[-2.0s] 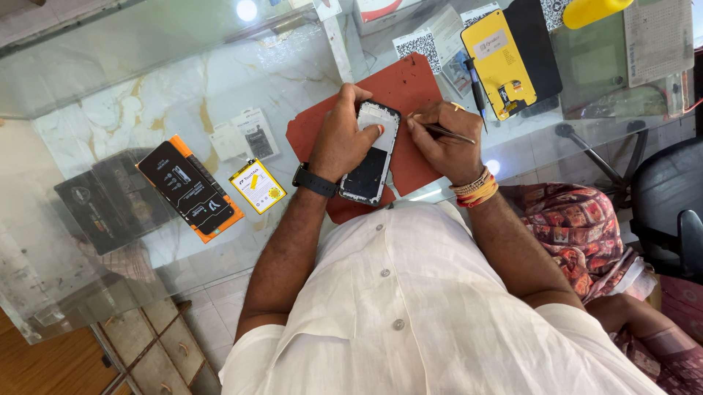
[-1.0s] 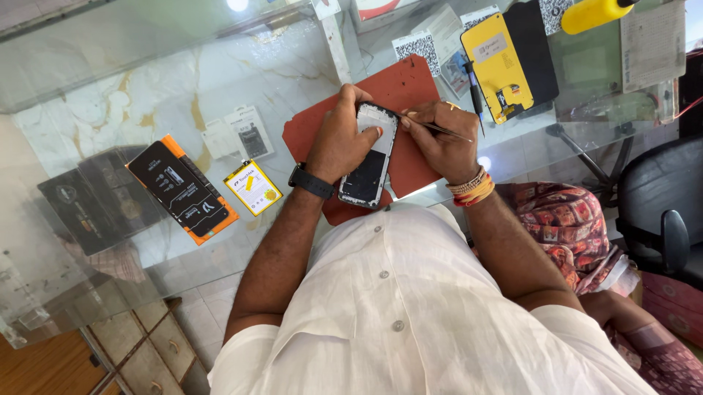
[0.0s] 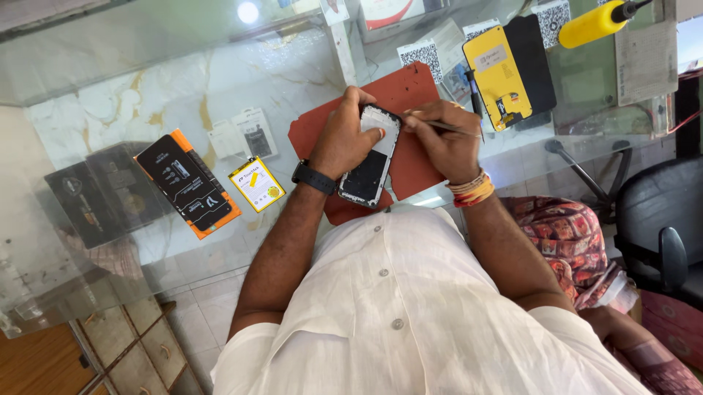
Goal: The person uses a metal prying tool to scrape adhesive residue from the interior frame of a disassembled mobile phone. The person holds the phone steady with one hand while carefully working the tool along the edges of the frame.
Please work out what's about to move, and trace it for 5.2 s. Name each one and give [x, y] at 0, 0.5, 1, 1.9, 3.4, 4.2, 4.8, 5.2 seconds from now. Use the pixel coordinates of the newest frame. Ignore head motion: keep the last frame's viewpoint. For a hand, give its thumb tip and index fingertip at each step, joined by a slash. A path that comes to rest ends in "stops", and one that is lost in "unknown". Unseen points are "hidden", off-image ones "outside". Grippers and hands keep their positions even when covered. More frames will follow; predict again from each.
thin metal prying tool: [442, 125] [449, 151] [438, 149] [433, 148] [444, 137] [439, 123] [439, 147] [436, 147]
right hand: [411, 119]/[414, 117] [427, 141]/[430, 133] [415, 140]/[422, 136] [411, 138]/[417, 135] [416, 133]/[420, 129] [413, 124]/[416, 123] [414, 136]/[420, 137] [413, 134]/[418, 134]

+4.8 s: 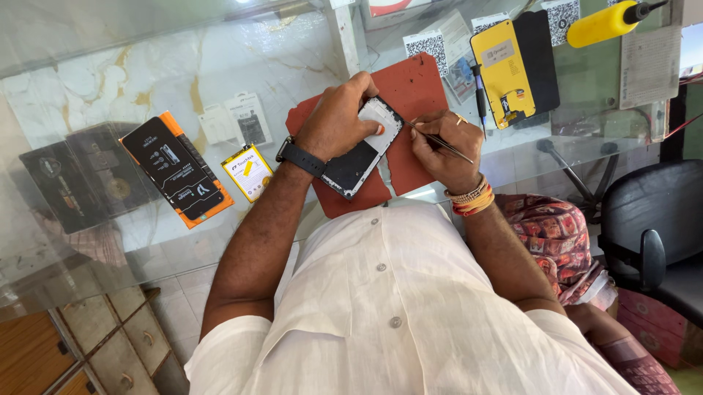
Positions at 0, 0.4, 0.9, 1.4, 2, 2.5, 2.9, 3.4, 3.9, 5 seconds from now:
thin metal prying tool: [440, 143] [437, 142] [444, 143] [435, 141] [436, 133] [441, 127] [453, 126] [416, 118] [385, 120] [473, 77]
right hand: [415, 130]/[422, 131] [415, 128]/[420, 128] [418, 130]/[424, 129] [413, 127]/[418, 127] [411, 124]/[416, 122] [413, 123]/[417, 119] [426, 117]/[428, 120] [404, 119]/[404, 111] [396, 122]/[404, 111] [459, 79]/[462, 98]

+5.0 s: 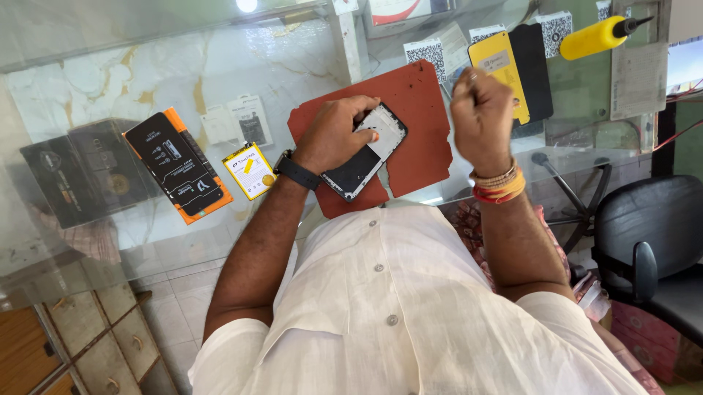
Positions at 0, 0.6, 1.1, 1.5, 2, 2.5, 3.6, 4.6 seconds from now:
thin metal prying tool: [470, 83] [444, 122] [438, 150] [433, 151] [429, 150] [430, 154] [433, 154] [425, 142]
right hand: [456, 85]/[459, 104] [432, 124]/[436, 119] [421, 139]/[429, 138] [418, 139]/[426, 139] [414, 137]/[423, 137] [416, 140]/[423, 139] [418, 138]/[426, 142] [408, 127]/[415, 129]

